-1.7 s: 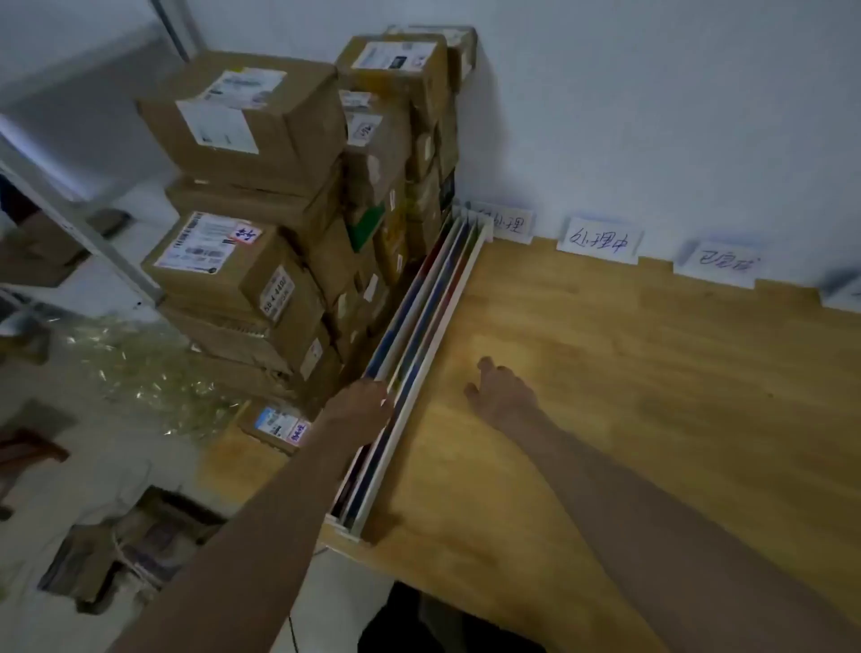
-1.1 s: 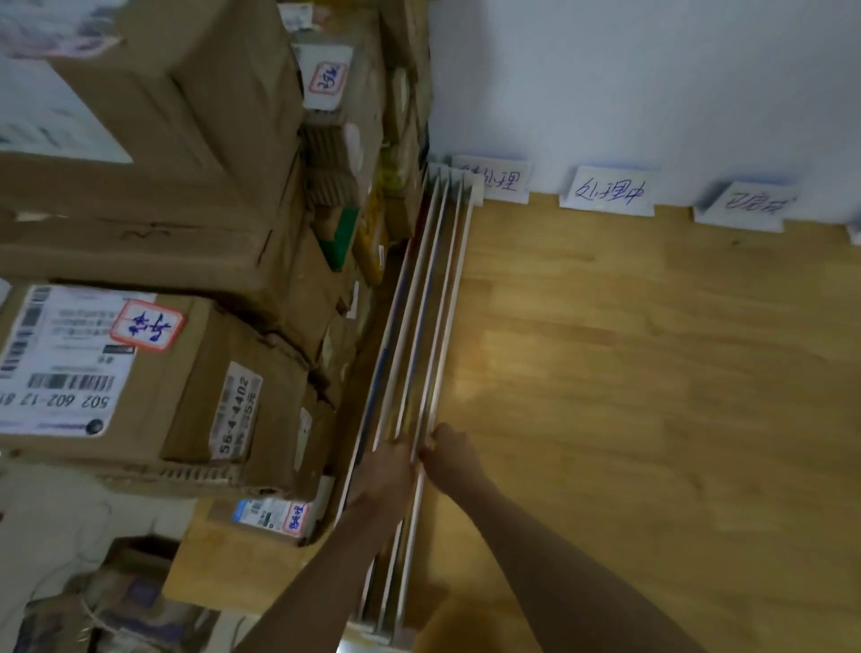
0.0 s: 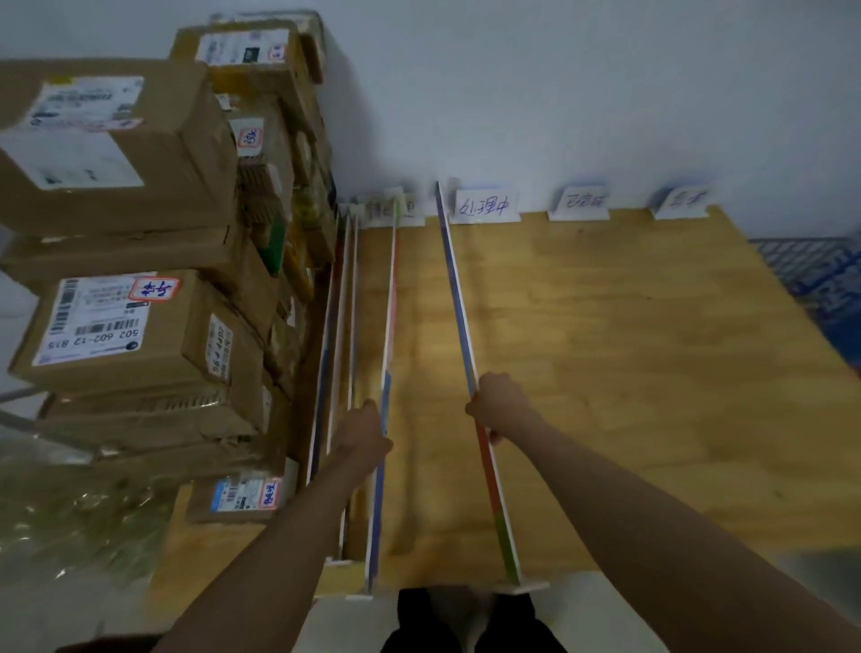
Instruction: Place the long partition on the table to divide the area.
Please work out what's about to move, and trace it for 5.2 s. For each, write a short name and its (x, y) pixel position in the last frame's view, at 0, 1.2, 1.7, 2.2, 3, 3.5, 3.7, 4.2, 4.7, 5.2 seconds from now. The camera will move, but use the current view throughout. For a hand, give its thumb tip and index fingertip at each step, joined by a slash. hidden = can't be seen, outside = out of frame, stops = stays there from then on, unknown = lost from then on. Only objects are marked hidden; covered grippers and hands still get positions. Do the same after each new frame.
long partition with blue, red and green side: (470, 370) outside outside outside outside outside outside outside outside outside
long white partition with blue and red print: (386, 380) (666, 352) (687, 327) (706, 333) (709, 334) (724, 332) (722, 334) (726, 335) (717, 337) (712, 331)
left hand: (391, 440)/(377, 423) (669, 415)/(659, 397) (697, 379)/(686, 364) (727, 379)/(718, 367) (745, 388)/(725, 376) (756, 389)/(744, 378) (755, 388)/(742, 377) (769, 389)/(722, 374) (761, 410)/(737, 398) (775, 397)/(724, 386)
right hand: (474, 406)/(479, 401) (851, 408)/(857, 407) outside (859, 357)/outside (848, 368)/(851, 353) (857, 377)/(859, 366) (855, 377)/(859, 367) outside outside outside

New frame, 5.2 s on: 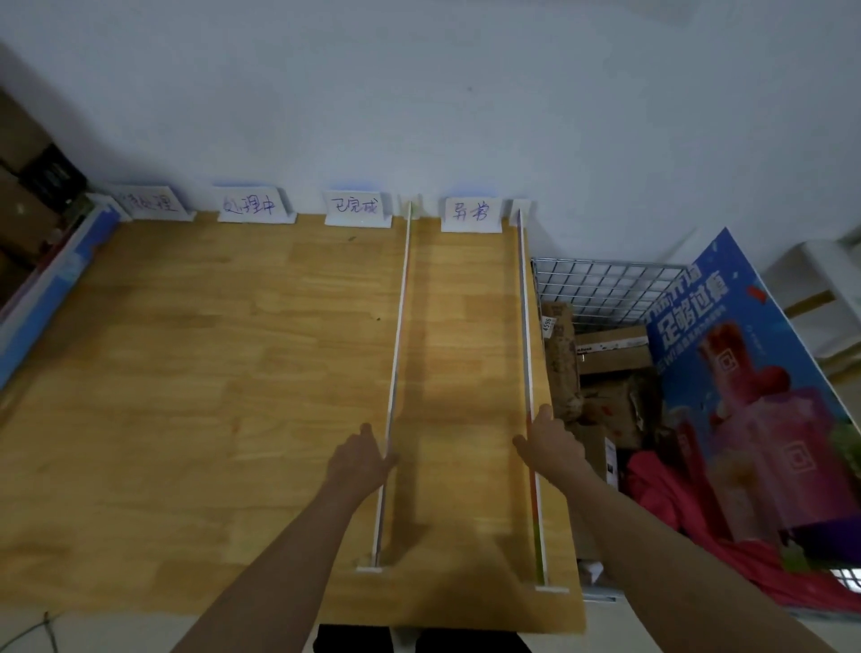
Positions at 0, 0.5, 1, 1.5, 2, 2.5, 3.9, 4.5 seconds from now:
long white partition with blue side: (38, 310) (38, 310) (38, 310) (38, 310) (38, 310) outside (131, 420) (194, 377)
long white partition with dark feet: outside outside outside outside outside outside (48, 393) (99, 370)
left hand: (396, 449)/(364, 430) (168, 357)/(139, 323) outside outside outside outside outside/(3, 443) (59, 432)/(64, 425)
right hand: (518, 435)/(541, 414) (307, 322)/(314, 279) (47, 385)/(68, 335) outside/(12, 357) outside/(2, 379) outside (152, 452)/(178, 435) (210, 422)/(237, 404)

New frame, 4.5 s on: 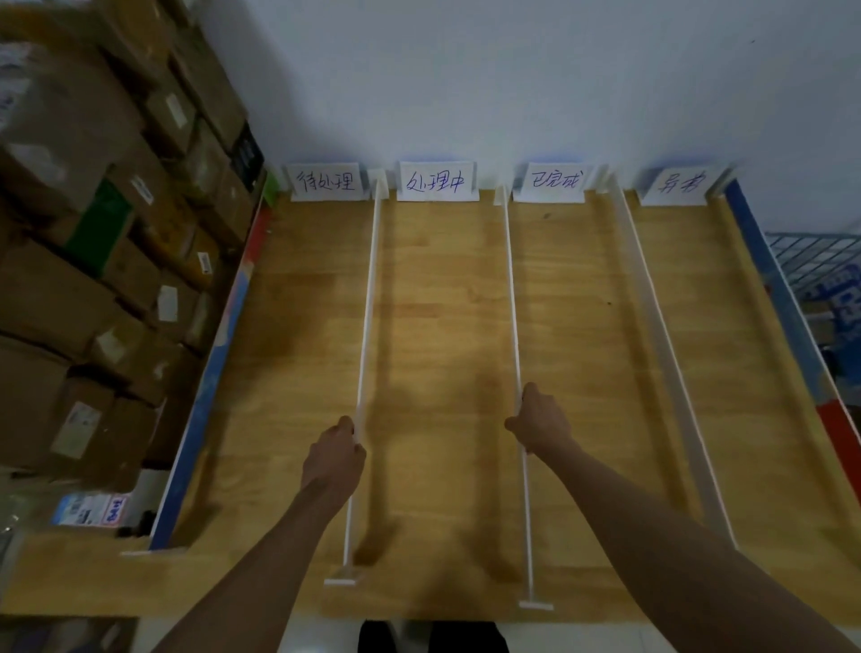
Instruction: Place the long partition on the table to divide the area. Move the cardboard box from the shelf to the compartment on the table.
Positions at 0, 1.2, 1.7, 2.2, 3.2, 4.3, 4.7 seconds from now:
long white partition with blue side: (518, 377) (506, 334) stops
long white partition with dark feet: (363, 370) (369, 341) stops
cardboard box with folded white label and yellow tag: outside outside outside outside outside (787, 536) outside
left hand: (356, 439)/(352, 431) (335, 365)/(316, 356) outside outside outside (626, 503)/(578, 433) (724, 409)/(673, 360)
right hand: (507, 422)/(525, 402) (480, 345)/(494, 311) (252, 186)/(276, 143) outside outside outside/(857, 571) outside

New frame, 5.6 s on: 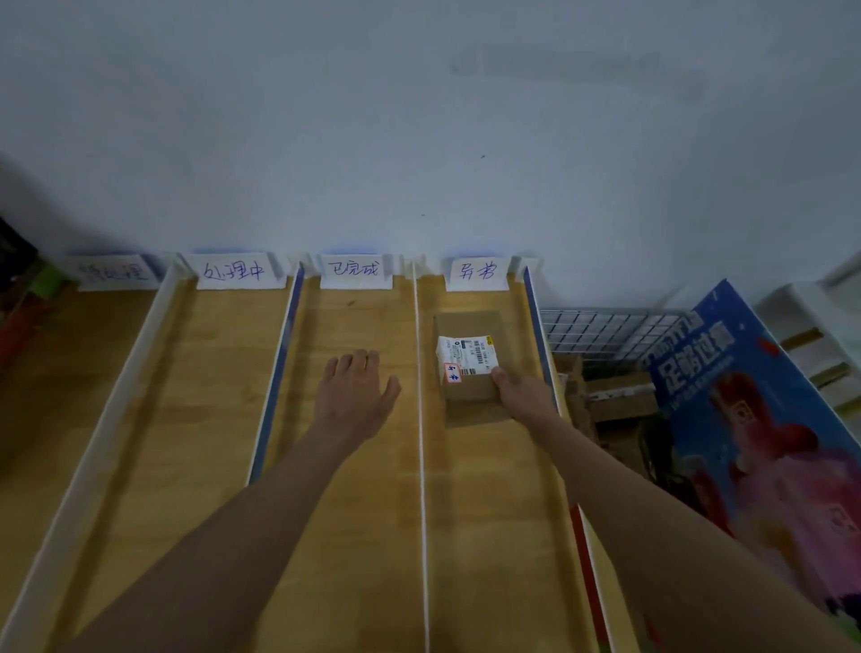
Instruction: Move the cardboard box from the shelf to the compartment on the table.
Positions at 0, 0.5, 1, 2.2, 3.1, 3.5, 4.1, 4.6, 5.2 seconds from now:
cardboard box with folded white label and yellow tag: (471, 366) (455, 329) (446, 322) stops
left hand: (393, 376)/(372, 355) (396, 357)/(376, 337) (390, 354)/(371, 335) outside outside outside outside outside outside/(225, 623)
right hand: (496, 365)/(505, 384) (469, 333)/(491, 350) (465, 327)/(487, 338) outside outside outside outside outside outside

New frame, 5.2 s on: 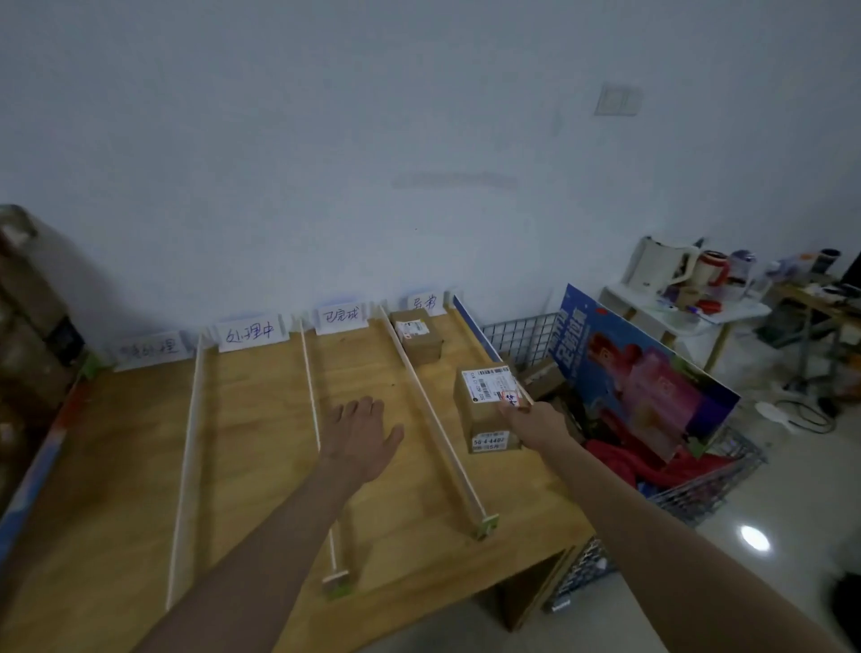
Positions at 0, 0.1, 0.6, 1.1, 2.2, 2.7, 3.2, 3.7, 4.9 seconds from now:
small cardboard box with barcode label and side sticker: (490, 407) (504, 397) (499, 353) (475, 326) (451, 321) stops
left hand: (401, 422)/(381, 404) (419, 414)/(398, 397) (430, 365)/(409, 354) (422, 336)/(406, 331) (416, 341)/(397, 342) (396, 333)/(374, 328) (306, 366)/(276, 362) (82, 473)/(33, 470) outside
right hand: (505, 399)/(515, 415) (518, 389)/(529, 406) (505, 348)/(514, 366) (480, 323)/(486, 338) (457, 323)/(462, 330) (440, 305)/(438, 297) (370, 326)/(368, 311) (206, 401)/(212, 380) outside

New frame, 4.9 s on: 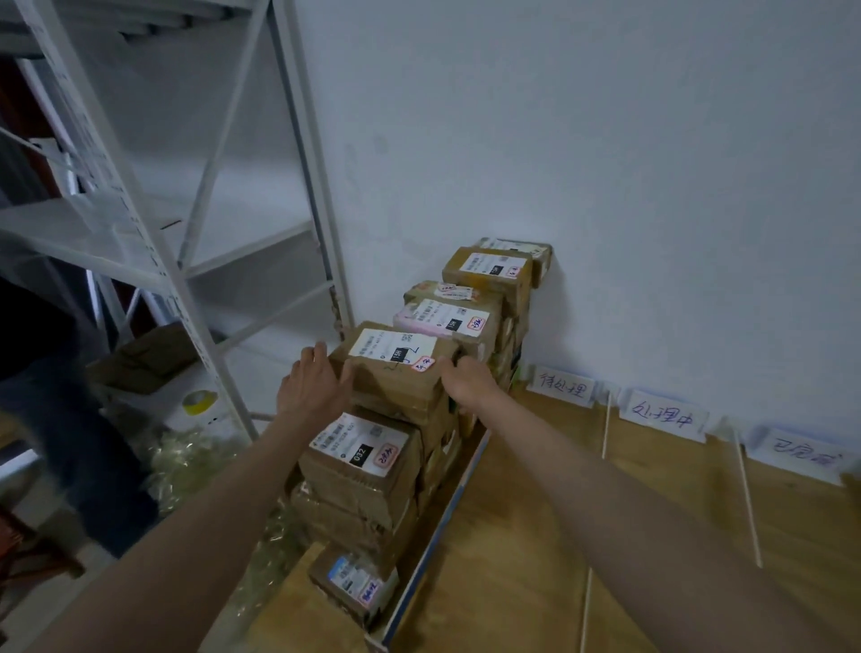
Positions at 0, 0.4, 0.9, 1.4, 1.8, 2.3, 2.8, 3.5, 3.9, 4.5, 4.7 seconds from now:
flat cardboard box with black-and-white label: (394, 365) (391, 366) (394, 385) (553, 495) outside outside outside outside outside outside outside
left hand: (354, 357)/(324, 341) (351, 355)/(337, 366) (345, 347)/(339, 353) (492, 425)/(483, 425) (717, 611)/(693, 545) outside outside outside outside outside outside
right hand: (443, 354)/(447, 375) (431, 368)/(433, 379) (428, 376)/(454, 387) (607, 508)/(617, 526) outside outside outside outside outside outside outside

